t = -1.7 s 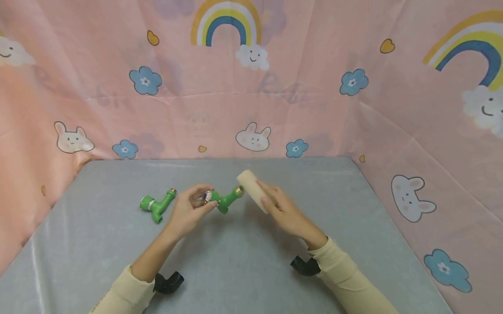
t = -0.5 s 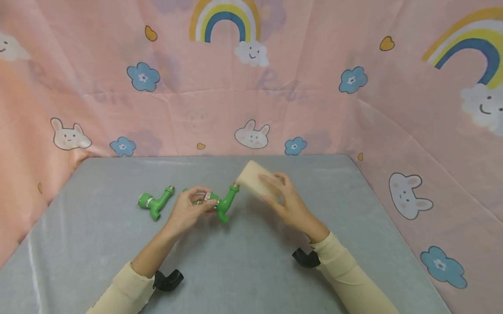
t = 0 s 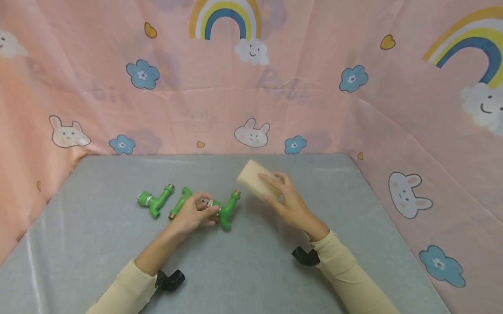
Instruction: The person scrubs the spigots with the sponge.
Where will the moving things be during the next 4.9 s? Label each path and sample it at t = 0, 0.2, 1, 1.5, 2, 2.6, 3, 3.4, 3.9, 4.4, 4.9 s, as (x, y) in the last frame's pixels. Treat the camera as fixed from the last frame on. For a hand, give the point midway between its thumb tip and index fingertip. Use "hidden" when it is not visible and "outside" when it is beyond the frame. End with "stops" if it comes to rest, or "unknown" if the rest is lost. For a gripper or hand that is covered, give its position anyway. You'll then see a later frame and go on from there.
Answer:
beige sponge: (258, 180) (257, 179) (257, 182) (256, 182) (252, 185) (254, 184) (255, 184) (255, 183) (253, 181) (239, 190) (241, 193)
green spigot: (184, 198) (184, 198) (184, 198) (184, 198) (184, 198) (184, 198) (188, 198) (191, 193) (201, 176) (217, 181) (219, 185)
left hand: (224, 203) (224, 204) (222, 208) (216, 196) (198, 191) (191, 201) (194, 198) (193, 192) (199, 181) (215, 186) (220, 189)
right hand: (268, 185) (268, 185) (268, 186) (268, 187) (263, 189) (264, 187) (265, 188) (265, 187) (264, 186) (252, 197) (251, 200)

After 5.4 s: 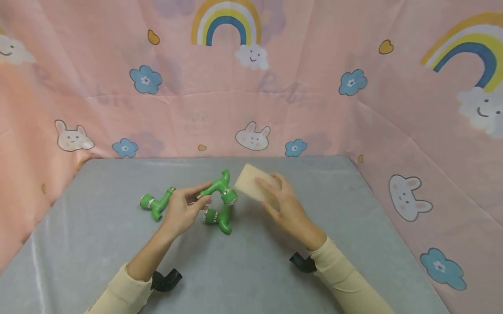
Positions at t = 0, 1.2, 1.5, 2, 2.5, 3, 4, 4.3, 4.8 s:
beige sponge: (255, 183) (241, 188) (251, 183) (248, 186) (253, 186) (262, 180) (250, 186) (243, 189) (248, 191)
green spigot: (222, 186) (223, 205) (228, 202) (229, 203) (229, 203) (231, 199) (222, 186) (218, 181) (219, 181)
left hand: (219, 190) (228, 203) (229, 206) (231, 206) (232, 206) (230, 202) (213, 187) stops
right hand: (264, 190) (252, 196) (260, 192) (259, 192) (262, 192) (271, 183) (261, 192) stops

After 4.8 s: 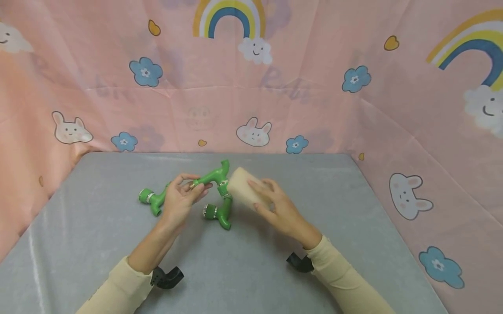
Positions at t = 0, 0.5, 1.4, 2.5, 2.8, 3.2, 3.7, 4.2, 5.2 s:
beige sponge: (248, 188) (249, 184) (251, 182) (237, 195) (244, 188) (254, 181) (246, 184) (245, 184) (257, 176)
green spigot: (219, 177) (220, 180) (219, 181) (216, 204) (220, 198) (221, 188) (222, 192) stops
left hand: (210, 182) (211, 183) (212, 183) (219, 183) (231, 192) (226, 191) (228, 196) (226, 194) (227, 198)
right hand: (259, 192) (261, 191) (263, 189) (249, 201) (254, 195) (263, 189) (257, 192) (258, 193) (266, 183)

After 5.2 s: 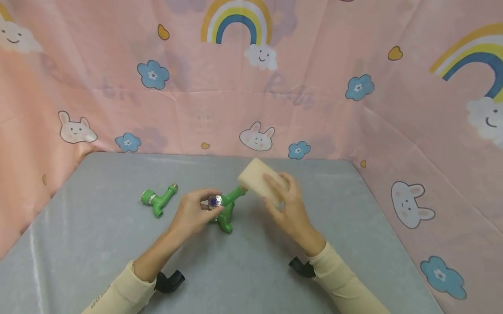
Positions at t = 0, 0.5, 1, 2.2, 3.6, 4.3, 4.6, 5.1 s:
beige sponge: (261, 180) (252, 186) (260, 182) (263, 186) (255, 183) (253, 183) (248, 187) (254, 184)
green spigot: (226, 199) (225, 200) (219, 191) (224, 192) (228, 201) (226, 196) (229, 204) (227, 195)
left hand: (230, 201) (229, 198) (223, 192) (226, 196) (225, 192) (222, 190) (227, 195) (220, 189)
right hand: (270, 187) (263, 194) (271, 189) (274, 188) (266, 189) (263, 191) (260, 196) (265, 192)

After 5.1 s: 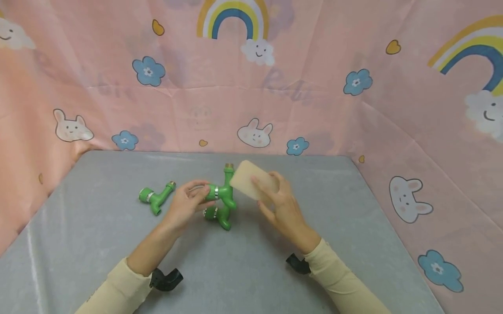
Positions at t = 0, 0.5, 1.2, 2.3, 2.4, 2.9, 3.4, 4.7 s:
beige sponge: (252, 181) (254, 179) (245, 189) (239, 188) (240, 189) (252, 179) (246, 193) (251, 190)
green spigot: (225, 192) (232, 200) (225, 190) (215, 182) (217, 185) (223, 190) (219, 184) (231, 202)
left hand: (218, 186) (229, 192) (221, 184) (216, 180) (220, 183) (223, 183) (217, 179) (228, 201)
right hand: (263, 189) (265, 183) (256, 190) (255, 194) (253, 197) (264, 184) (259, 191) (263, 190)

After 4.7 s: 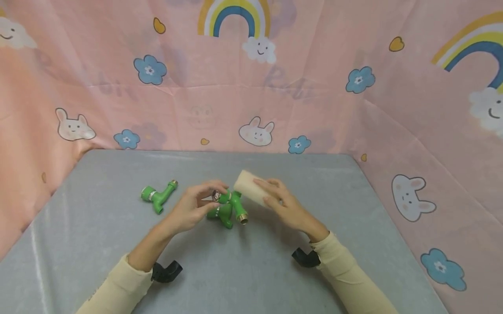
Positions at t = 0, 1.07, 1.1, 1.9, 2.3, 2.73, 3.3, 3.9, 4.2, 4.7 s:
green spigot: (233, 201) (218, 190) (217, 190) (201, 183) (194, 184) (192, 190) (190, 193) stops
left hand: (230, 199) (218, 187) (218, 187) (203, 181) (196, 183) (195, 188) (194, 196) (194, 193) (198, 187) (216, 195)

